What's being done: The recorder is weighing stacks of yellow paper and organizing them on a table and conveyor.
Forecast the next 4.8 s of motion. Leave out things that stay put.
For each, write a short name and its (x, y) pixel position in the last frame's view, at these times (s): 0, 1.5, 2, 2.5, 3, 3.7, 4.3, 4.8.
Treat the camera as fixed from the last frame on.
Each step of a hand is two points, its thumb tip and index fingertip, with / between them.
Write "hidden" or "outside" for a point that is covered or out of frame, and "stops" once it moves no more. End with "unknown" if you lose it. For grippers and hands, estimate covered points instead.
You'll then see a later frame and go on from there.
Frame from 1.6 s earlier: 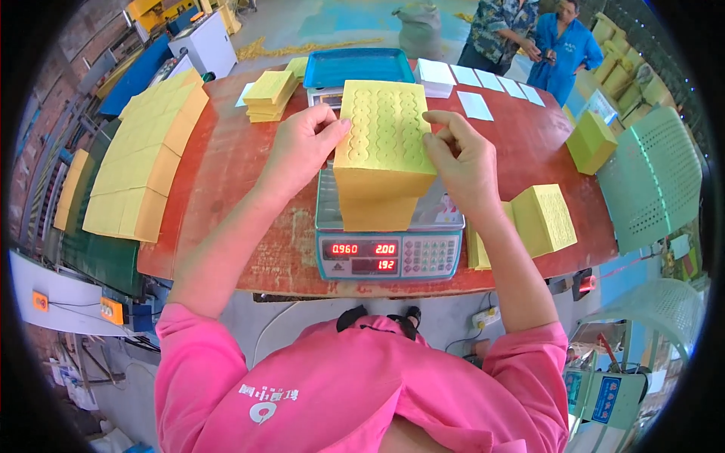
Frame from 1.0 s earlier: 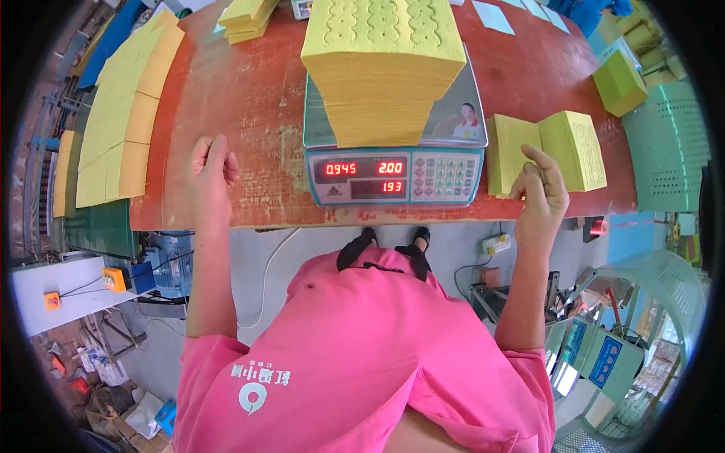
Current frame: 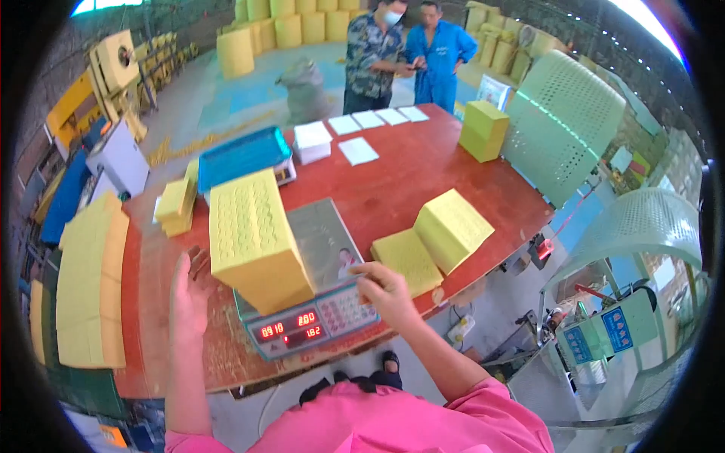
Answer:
tall stack of yellow paper: (258, 243) (271, 251) (282, 260) (381, 153) (443, 163) (461, 139) stops
left hand: (184, 257)/(196, 248) (228, 223)/(248, 228) (239, 237)/(260, 242) (313, 124)/(331, 126) (444, 140)/(443, 151) (467, 124)/(449, 130) (471, 118)/(459, 129) (535, 294)/(531, 281)
right hand: (359, 284)/(351, 273) (331, 286)/(325, 280) (329, 292)/(311, 296) (442, 183)/(423, 187) (474, 175)/(461, 174) (479, 179)/(479, 175) (475, 183)/(473, 179) (492, 203)/(490, 199)

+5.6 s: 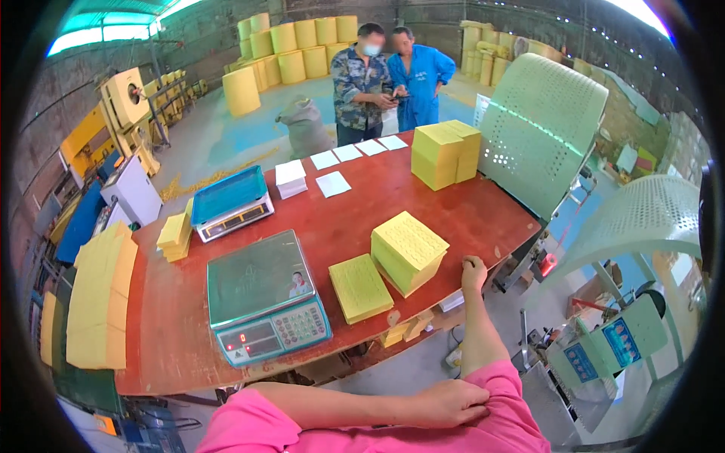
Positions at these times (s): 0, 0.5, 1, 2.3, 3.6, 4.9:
stack of embossed yellow paper: (105, 347) (105, 347) (105, 347) (105, 347) (105, 347) (142, 342)
left hand: (485, 413)/(477, 405) (449, 407)/(448, 401) (140, 375)/(137, 371) (119, 439)/(111, 435) (119, 434)/(111, 428) (140, 329)/(130, 316)
right hand: (467, 261)/(466, 258) (473, 275)/(476, 270) (334, 406)/(336, 406) (209, 422)/(213, 422) (217, 418)/(220, 418) (223, 418)/(226, 416)

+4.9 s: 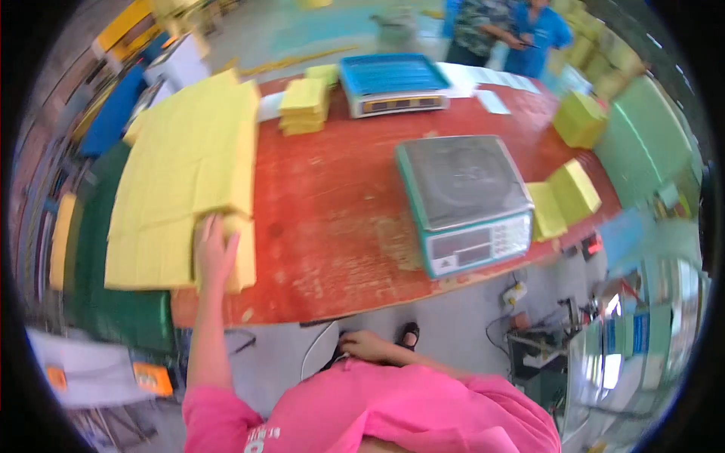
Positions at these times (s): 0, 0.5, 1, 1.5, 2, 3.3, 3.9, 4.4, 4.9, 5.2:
stack of embossed yellow paper: (227, 251) (228, 283) (226, 277) (238, 277) (274, 301) (310, 284) (307, 244) (357, 217) (473, 157) (468, 161)
left hand: (236, 233)/(218, 214) (265, 270)/(240, 235) (255, 294)/(223, 256) (243, 286)/(216, 258) (276, 317)/(249, 280) (286, 280)/(291, 275) (311, 293)/(291, 258) (313, 237)/(325, 220) (432, 163)/(447, 162) (427, 184)/(433, 184)
right hand: (345, 347)/(341, 343) (303, 345)/(297, 341) (288, 304)/(284, 303) (264, 245)/(263, 248) (316, 331)/(307, 326) (350, 277)/(345, 262) (355, 259)/(348, 235) (396, 252)/(397, 222) (491, 158)/(493, 146) (478, 167)/(480, 152)

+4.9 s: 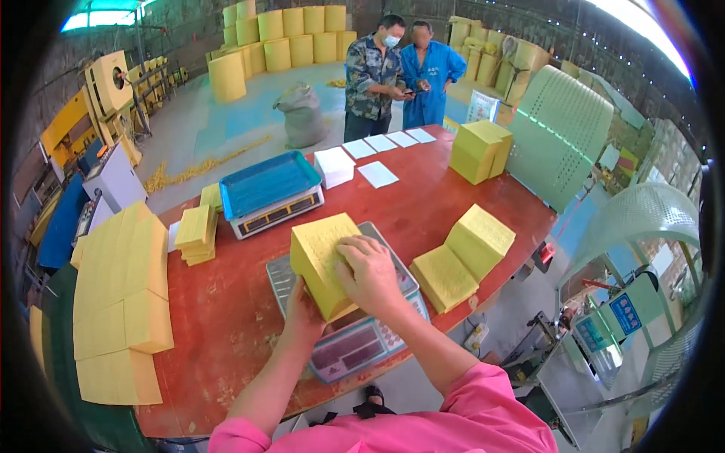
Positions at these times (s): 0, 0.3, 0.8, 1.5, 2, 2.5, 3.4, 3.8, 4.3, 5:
stack of embossed yellow paper: (148, 320) (148, 320) (148, 320) (156, 322) (154, 319) (177, 327) (243, 384) (238, 393) (242, 398) (250, 418)
left hand: (299, 276)/(319, 268) (296, 300)/(309, 294) (154, 326)/(145, 322) (151, 316)/(138, 306) (138, 294)/(131, 293) (157, 304)/(143, 293) (216, 392)/(193, 376) (221, 412)/(230, 402) (224, 416)/(245, 411) (226, 437)/(240, 426)
right hand: (341, 264)/(341, 249) (334, 274)/(333, 258) (314, 321)/(297, 306) (233, 398)/(227, 388) (277, 411)/(272, 401) (277, 408)/(273, 398) (262, 378)/(265, 358) (264, 409)/(268, 388) (275, 423)/(278, 401) (292, 423)/(292, 420)

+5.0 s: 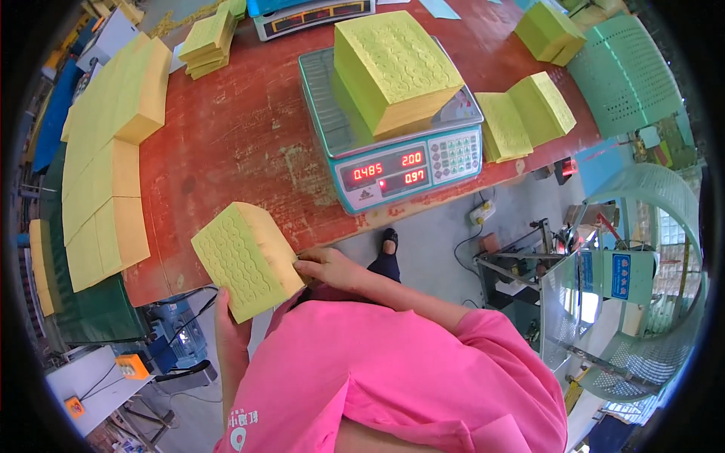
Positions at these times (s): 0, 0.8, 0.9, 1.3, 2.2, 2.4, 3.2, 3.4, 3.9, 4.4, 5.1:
stack of embossed yellow paper: (249, 260) outside outside (470, 14) (485, 16) (484, 7) (405, 15) (387, 22) stops
left hand: (218, 290)/(236, 272) outside outside/(354, 5) outside/(349, 18) outside/(368, 22) outside/(359, 22) (311, 48)/(320, 45) (313, 49)/(324, 45) (258, 78)/(264, 74) (221, 227)/(230, 223) (253, 141)/(264, 128)
right hand: (298, 267)/(297, 263) (463, 27)/(434, 31) (463, 32)/(435, 37) (452, 40)/(426, 43) (454, 46)/(428, 45) (447, 44)/(423, 46) (420, 34)/(394, 26) (421, 33)/(403, 25) (486, 58)/(462, 51) (457, 213)/(445, 209) (437, 208)/(427, 204)

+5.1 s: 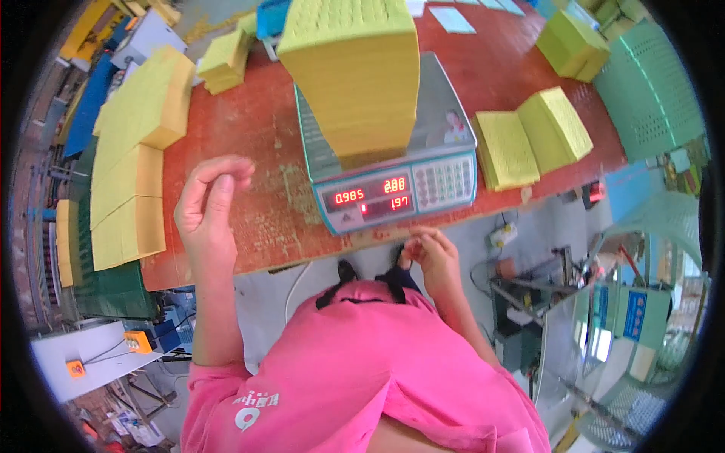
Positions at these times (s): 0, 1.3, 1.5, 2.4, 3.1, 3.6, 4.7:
thin bundle of yellow paper sheets: hidden (538, 52) (585, 114) (580, 122) (574, 121) stops
left hand: (223, 177)/(233, 165) (427, 128)/(451, 95) (499, 206)/(516, 164) (548, 126)/(531, 116) (553, 131)/(534, 116) (550, 136)/(532, 117) (330, 220)/(332, 216)
right hand: (424, 237)/(414, 232) (531, 127)/(468, 102) (545, 151)/(522, 121) (584, 126)/(572, 108) (578, 125)/(568, 108) (578, 127)/(571, 117) (498, 130)/(487, 122)

